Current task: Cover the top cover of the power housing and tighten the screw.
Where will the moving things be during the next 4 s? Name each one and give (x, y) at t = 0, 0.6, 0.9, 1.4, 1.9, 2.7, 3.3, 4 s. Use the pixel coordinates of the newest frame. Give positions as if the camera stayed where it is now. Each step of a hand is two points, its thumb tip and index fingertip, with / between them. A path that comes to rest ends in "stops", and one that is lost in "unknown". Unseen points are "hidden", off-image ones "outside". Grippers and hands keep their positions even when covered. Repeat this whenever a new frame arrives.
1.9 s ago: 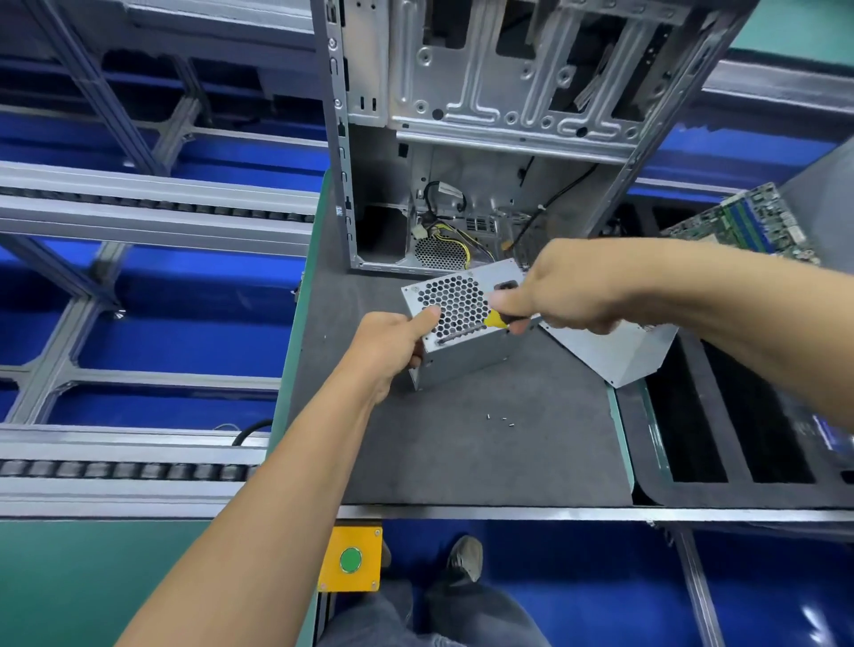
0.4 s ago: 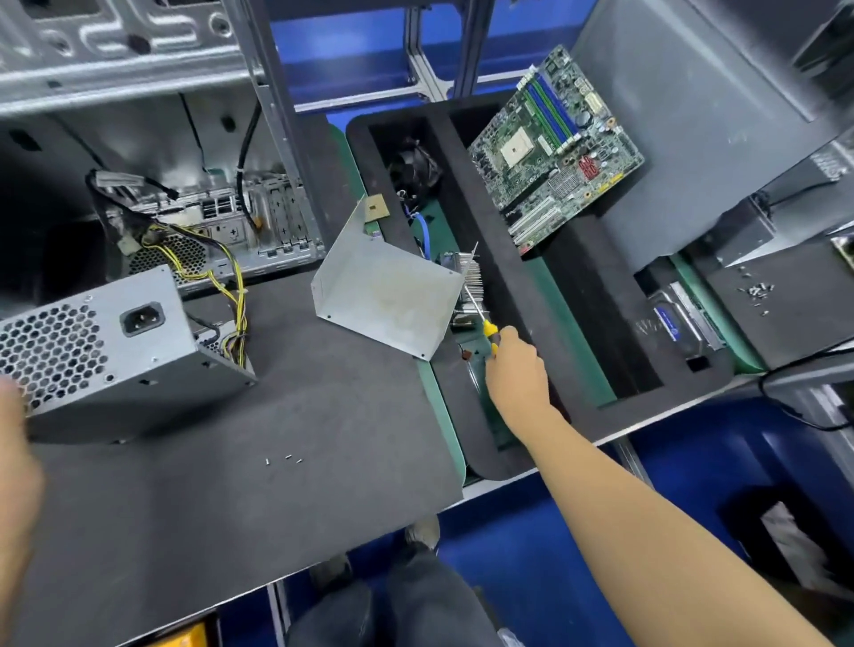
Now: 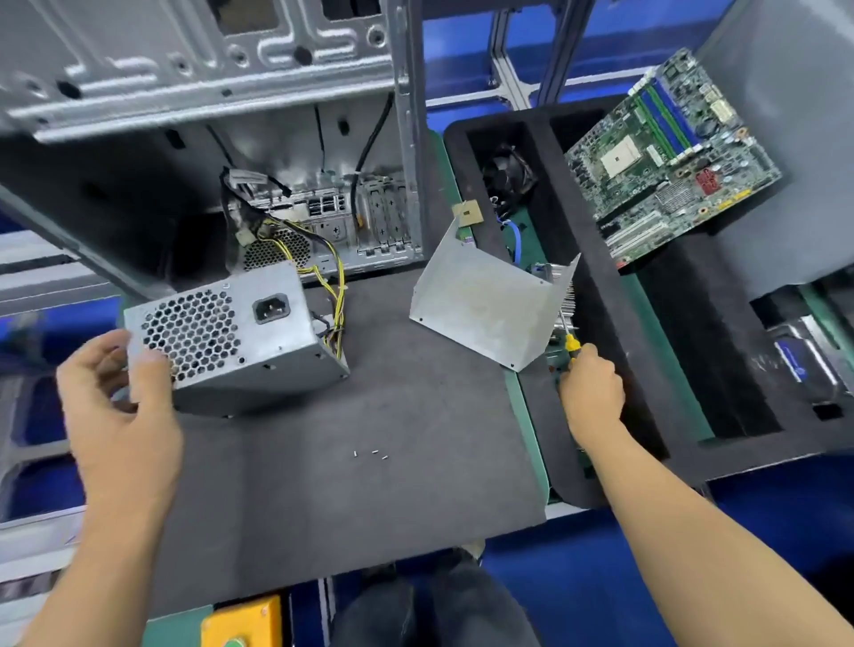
metal power supply housing: hidden (233, 340) (221, 338) (202, 322) (199, 321) (212, 339) stops
yellow-handled screwdriver: hidden (631, 331) (315, 302) (260, 340) (257, 345) (316, 301) (289, 331) (149, 317)

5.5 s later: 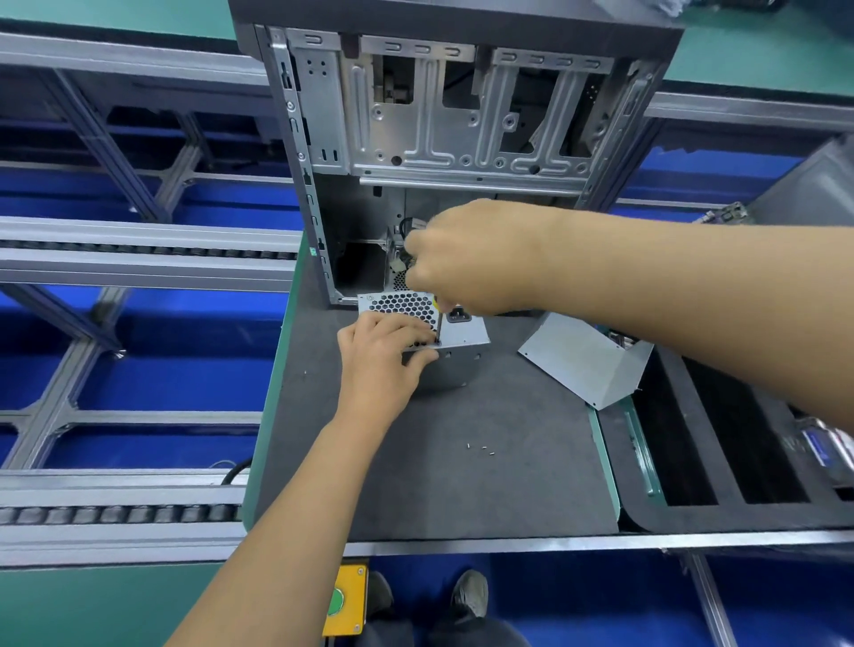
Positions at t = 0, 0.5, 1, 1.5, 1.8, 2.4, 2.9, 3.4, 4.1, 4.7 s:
yellow-handled screwdriver: (439, 307) (439, 313) (452, 300) (443, 314) (453, 306) (446, 318) (460, 316) (465, 305) (454, 310) (471, 311)
right hand: (447, 282)/(449, 276) (459, 287)/(473, 279) (460, 283)/(467, 262) (450, 280)/(452, 275) (450, 288)/(485, 294) (458, 300)/(478, 276) (464, 307)/(495, 293) (447, 295)/(489, 303) (467, 307)/(480, 288) (467, 308)/(498, 318)

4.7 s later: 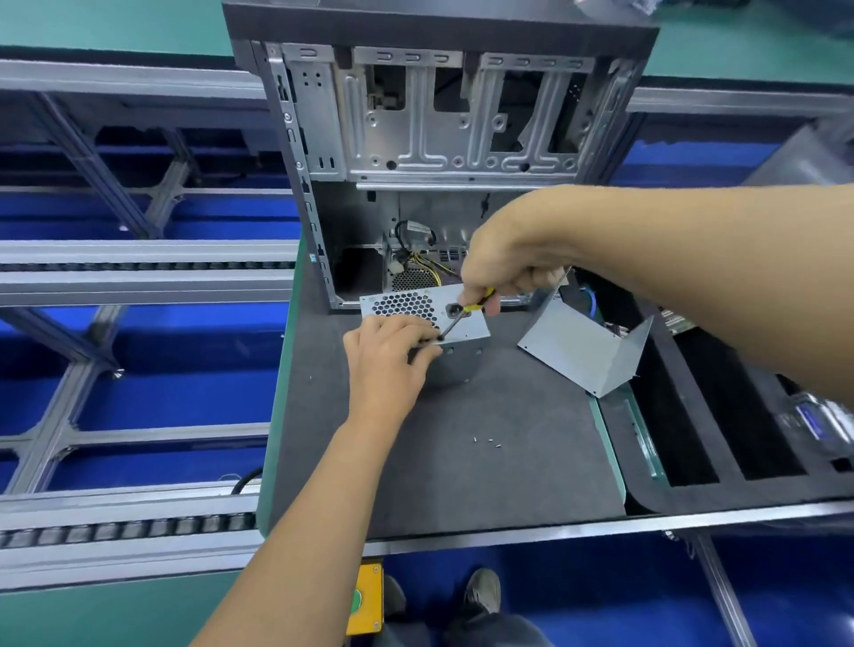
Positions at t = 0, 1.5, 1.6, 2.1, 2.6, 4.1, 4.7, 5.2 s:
metal power supply housing: (426, 320) (409, 368) (411, 369) (421, 388) (412, 388) (424, 407) stops
yellow-handled screwdriver: (471, 306) (606, 437) (609, 434) (625, 427) stops
gray folded metal cover: (583, 345) (583, 345) (583, 345) (583, 345) (583, 342) (468, 395) (447, 384) (420, 320)
left hand: (435, 347)/(435, 335) (420, 411)/(403, 382) (425, 412)/(406, 385) (484, 320)/(441, 292) (458, 320)/(436, 315) (406, 371)/(419, 358) (378, 344)/(405, 370) (370, 299)/(380, 319)
right hand: (467, 303)/(498, 311) (610, 453)/(611, 444) (613, 452)/(614, 444) (666, 324)/(650, 352) (626, 334)/(613, 341) (525, 346)/(485, 371) (494, 356)/(471, 375) (466, 297)/(455, 332)

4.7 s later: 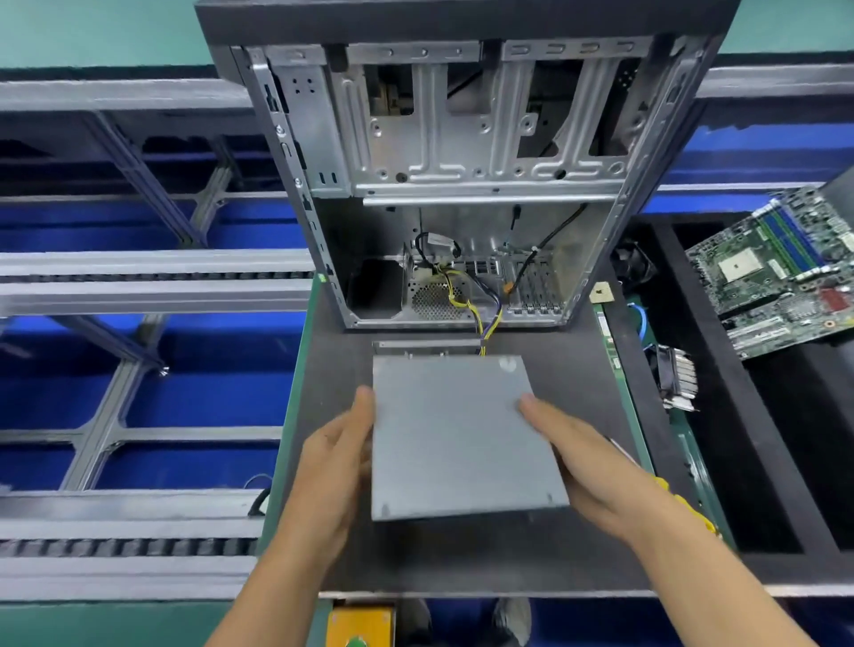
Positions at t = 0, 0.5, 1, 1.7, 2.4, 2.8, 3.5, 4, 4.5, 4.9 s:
gray folded metal cover: (460, 435) (434, 351) (423, 360) (428, 370) (411, 373) (425, 386) (415, 392) (415, 396) (422, 395) (425, 397)
left hand: (377, 392)/(413, 414) (377, 329)/(390, 349) (363, 337)/(379, 352) (366, 348)/(382, 360) (357, 353)/(370, 363) (378, 362)/(387, 370) (378, 365)/(383, 374) (373, 372)/(375, 383) (379, 362)/(385, 371) (374, 358)/(383, 383)
right hand: (517, 404)/(492, 418) (487, 328)/(475, 365) (473, 340)/(459, 369) (474, 345)/(472, 357) (504, 421)/(502, 418) (504, 372)/(490, 392) (509, 352)/(494, 363) (486, 372)/(484, 352) (477, 333)/(484, 362) (475, 339)/(490, 367)

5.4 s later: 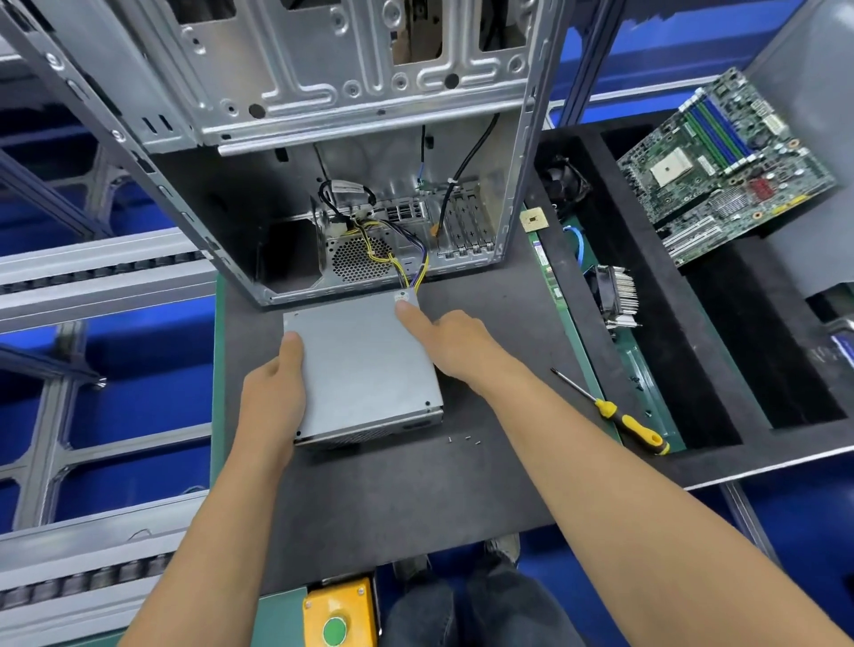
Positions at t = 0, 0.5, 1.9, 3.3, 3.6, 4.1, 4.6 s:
gray folded metal cover: (362, 364) (367, 367) (365, 363) (379, 370) (383, 370) (371, 369) (392, 370)
left hand: (291, 329)/(315, 374) (294, 338)/(315, 384) (289, 338)/(313, 366) (403, 431)/(405, 305) (394, 435)/(402, 310) (392, 441)/(403, 313) (408, 440)/(421, 321)
right hand: (399, 301)/(439, 347) (404, 319)/(452, 349) (411, 316)/(431, 358) (458, 338)/(448, 344) (442, 365)/(437, 358) (426, 309)/(405, 311) (460, 374)/(457, 366)

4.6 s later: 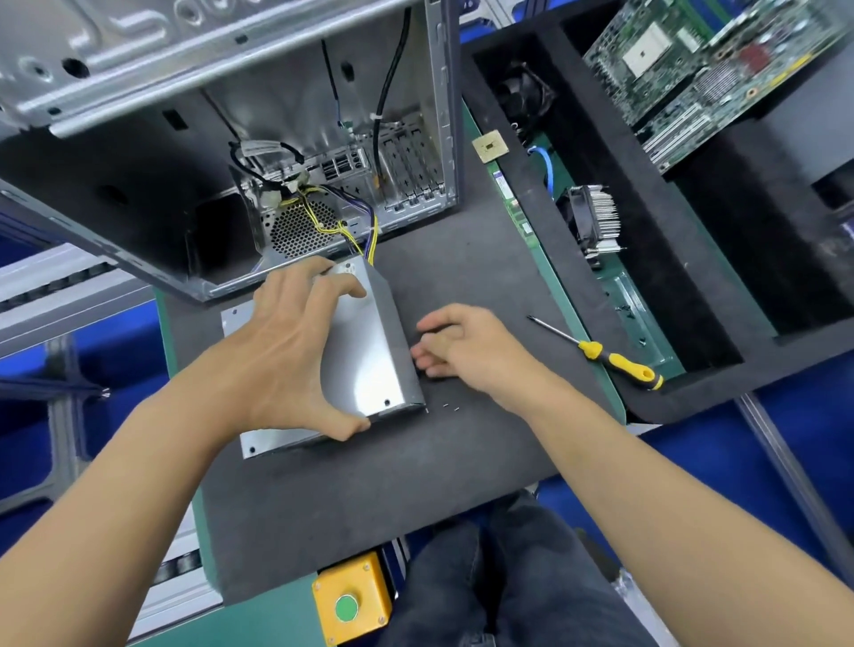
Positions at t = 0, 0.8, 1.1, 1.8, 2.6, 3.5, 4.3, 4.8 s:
gray folded metal cover: (340, 355) (346, 357) (353, 357) (352, 358) (341, 331) stops
small silver screw: (427, 410) (427, 410) (427, 410) (427, 410) (425, 387) (383, 378) stops
left hand: (366, 431)/(361, 295) (376, 436)/(379, 302) (393, 442)/(377, 271) (416, 432)/(380, 286) (396, 409)/(358, 256) (375, 403)/(330, 268) stops
right hand: (427, 339)/(421, 332) (426, 304)/(434, 324) (438, 335)/(433, 335) (456, 287)/(433, 290) (425, 389)/(426, 377) (397, 366)/(393, 371) (394, 363)/(394, 366) (404, 366)/(399, 368)

